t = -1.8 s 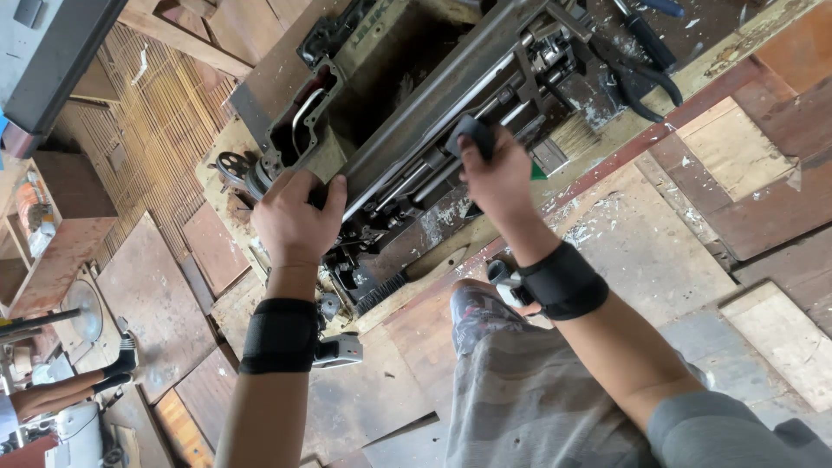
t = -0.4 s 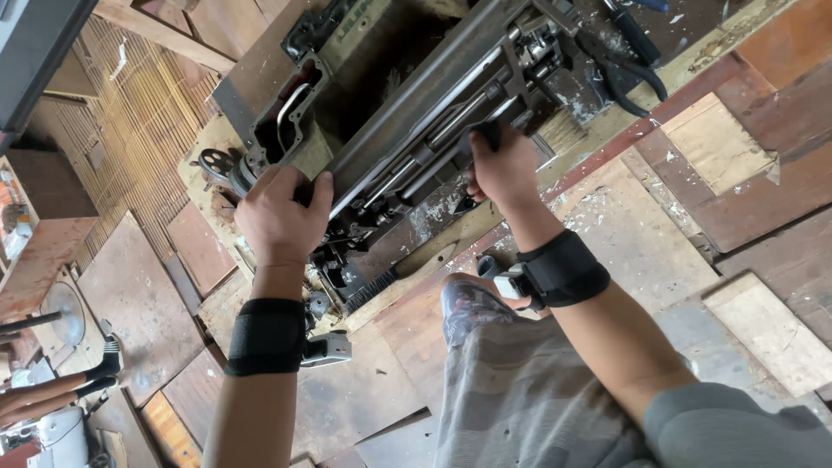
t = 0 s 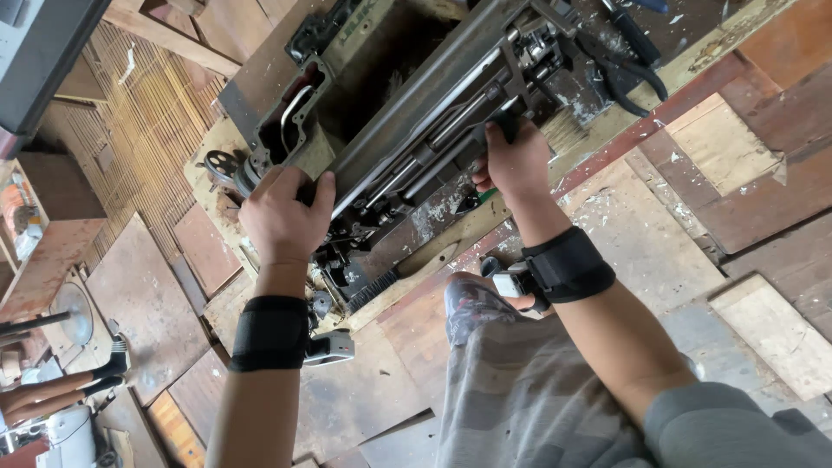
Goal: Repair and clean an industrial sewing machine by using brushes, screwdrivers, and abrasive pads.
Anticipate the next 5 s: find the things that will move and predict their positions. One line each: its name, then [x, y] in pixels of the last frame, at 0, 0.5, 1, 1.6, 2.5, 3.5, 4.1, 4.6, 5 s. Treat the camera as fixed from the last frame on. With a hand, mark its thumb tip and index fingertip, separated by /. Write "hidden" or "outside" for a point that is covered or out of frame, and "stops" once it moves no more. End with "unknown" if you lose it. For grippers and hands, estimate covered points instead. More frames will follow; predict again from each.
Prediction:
dark gray abrasive pad: [502, 127] [443, 176] [474, 141] [468, 145] [465, 148] [435, 163] [406, 195] [418, 186] [488, 144]
right hand: [484, 127]/[481, 132] [441, 183]/[446, 178] [494, 149]/[474, 131] [494, 153]/[478, 133] [488, 159]/[466, 137] [461, 172]/[436, 154] [439, 198]/[410, 184] [453, 190]/[431, 178] [519, 148]/[502, 127]

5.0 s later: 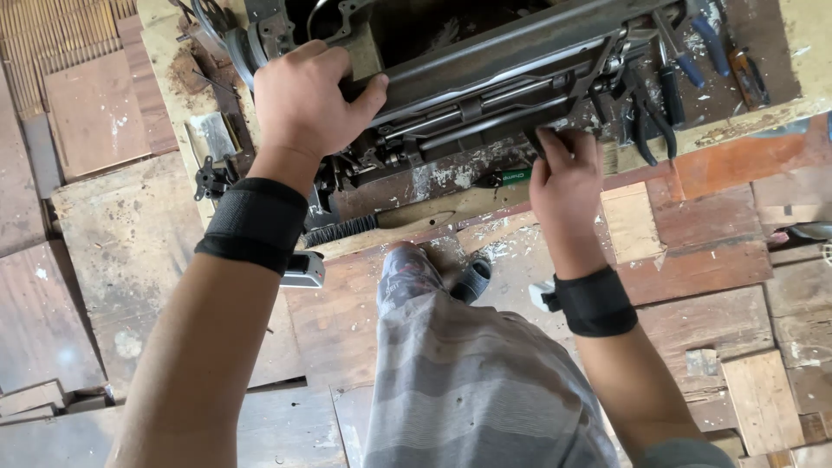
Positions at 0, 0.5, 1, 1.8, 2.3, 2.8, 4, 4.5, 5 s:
green-handled paintbrush: [525, 173] [525, 173] [651, 169] [573, 156] [508, 179] [503, 179] [562, 170] [546, 179] [524, 186]
left hand: [380, 75]/[334, 89] [383, 74]/[339, 84] [385, 70]/[345, 82] [386, 71]/[348, 84] [387, 68]/[348, 79] [385, 70]/[347, 79] [388, 70]/[351, 81] stops
right hand: [544, 156]/[540, 130] [525, 180]/[520, 157] [600, 167]/[616, 163] [536, 171]/[550, 156] [479, 192]/[487, 180] [482, 185]/[496, 173] [537, 178]/[554, 169] [516, 185]/[532, 170] [501, 188]/[514, 176]

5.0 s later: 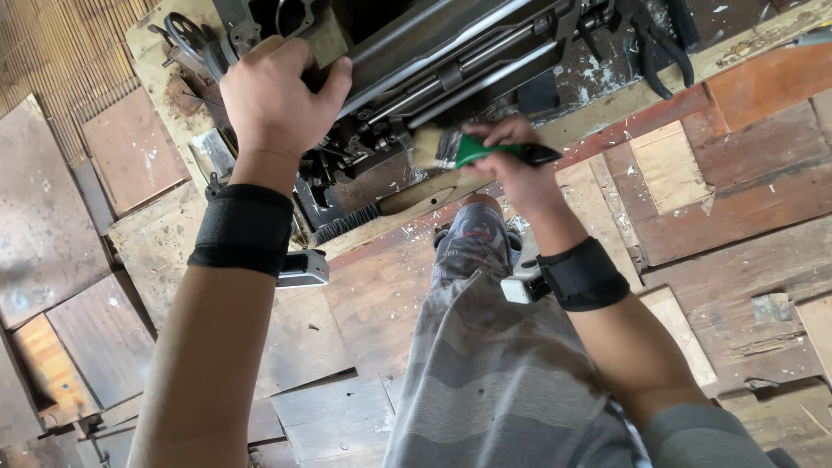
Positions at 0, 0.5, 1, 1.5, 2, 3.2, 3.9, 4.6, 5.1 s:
green-handled paintbrush: [473, 149] [411, 186] [393, 195] [410, 188] [406, 193] [435, 156] [422, 145] [437, 152] [469, 123]
right hand: [485, 157]/[496, 141] [417, 194]/[426, 181] [398, 200]/[410, 192] [408, 213]/[420, 200] [404, 217]/[408, 205] [429, 177]/[433, 169] [414, 167]/[423, 156] [438, 164]/[443, 154] [474, 134]/[477, 126]

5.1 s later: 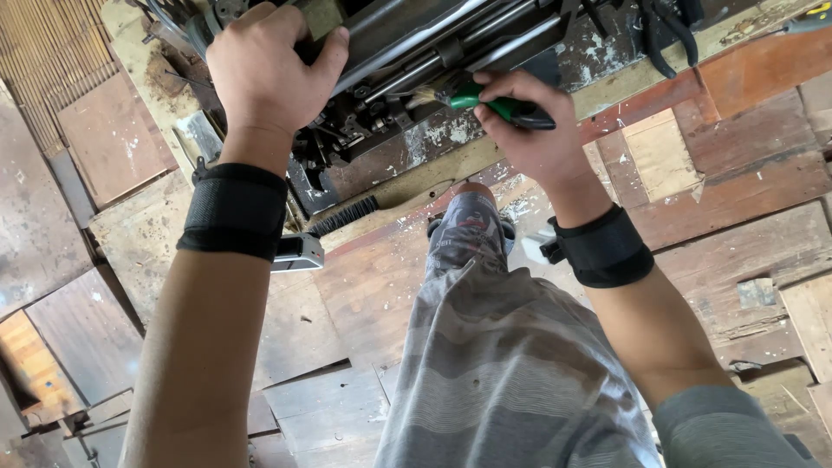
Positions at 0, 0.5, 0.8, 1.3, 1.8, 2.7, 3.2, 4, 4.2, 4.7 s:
green-handled paintbrush: [473, 97] [533, 66] [564, 63] [524, 100] [603, 42] [615, 35] [541, 83] [455, 116] [466, 103] [466, 103]
left hand: [332, 31]/[299, 51] [330, 32]/[299, 54] [329, 30]/[301, 50] [333, 29]/[302, 47] [332, 27]/[300, 51] [336, 25]/[302, 47] [335, 26]/[301, 48] [350, 21]/[317, 44] [349, 15]/[311, 37] [346, 15]/[310, 37]
right hand: [478, 110]/[481, 101] [532, 78]/[539, 68] [561, 91]/[566, 78] [529, 125]/[533, 109] [588, 49]/[610, 45] [609, 50]/[628, 46] [547, 100]/[556, 89] [443, 145]/[438, 122] [464, 129]/[464, 104] outside

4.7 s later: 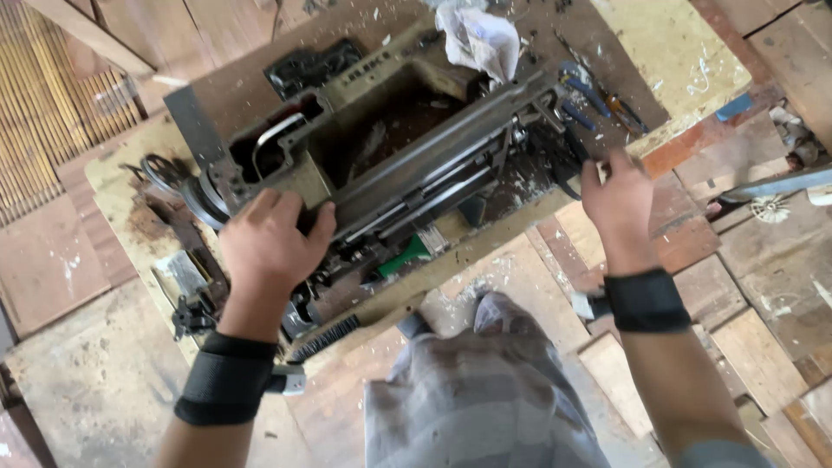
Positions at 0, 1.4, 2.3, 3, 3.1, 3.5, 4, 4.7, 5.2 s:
black-handled screwdriver: [576, 146] [603, 140] [567, 135] [566, 136] [564, 137] stops
left hand: [328, 203]/[296, 220] [556, 154]/[491, 112] [561, 152]/[496, 112] [559, 149]/[495, 109] [559, 148]/[494, 109] [552, 146]/[494, 113] [549, 150]/[495, 115] [543, 145]/[496, 107] [549, 145]/[494, 108]
right hand: [589, 162]/[602, 163] [615, 149]/[599, 125] [589, 166]/[572, 138] [586, 160]/[571, 140] [585, 165]/[572, 141] [584, 164]/[570, 139] [585, 167]/[573, 144] [573, 167]/[563, 141] [585, 155]/[567, 135]

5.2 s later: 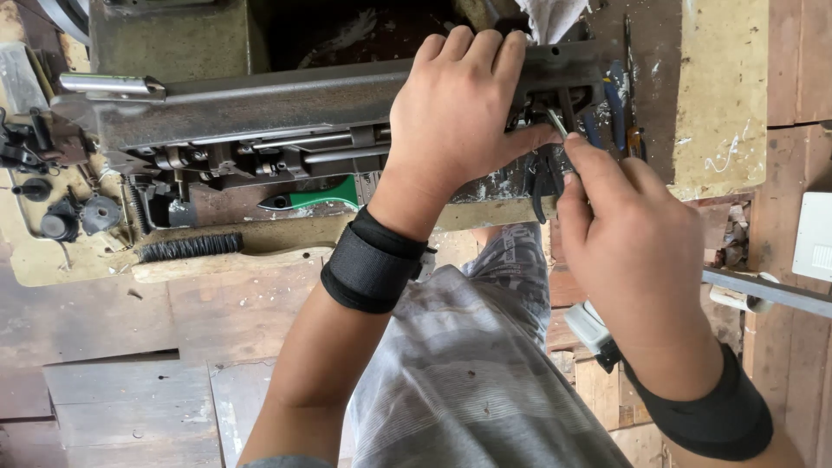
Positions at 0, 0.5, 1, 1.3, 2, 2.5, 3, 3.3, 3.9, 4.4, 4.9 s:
black-handled screwdriver: [563, 133] [558, 132] [556, 128] [557, 131] [556, 126] [563, 134] [561, 137] [568, 156] [675, 155] [665, 156] [659, 164]
left hand: [546, 136]/[512, 39] [546, 133]/[510, 31] [541, 132]/[514, 30] [544, 138]/[512, 32] [537, 135]/[518, 32] [540, 141]/[518, 36] [539, 141]/[511, 39] [538, 139]/[511, 33] [540, 124]/[513, 47] [543, 127]/[531, 56] [543, 125]/[536, 50]
right hand: [574, 178]/[571, 139] [563, 181]/[565, 143] [561, 177]/[560, 142] [560, 183]/[563, 147] [560, 176]/[561, 140] [565, 184]/[569, 148] [561, 184]/[565, 148] [567, 179]/[578, 151] [670, 179]/[693, 147] [666, 159]/[680, 145] [641, 163]/[666, 148]

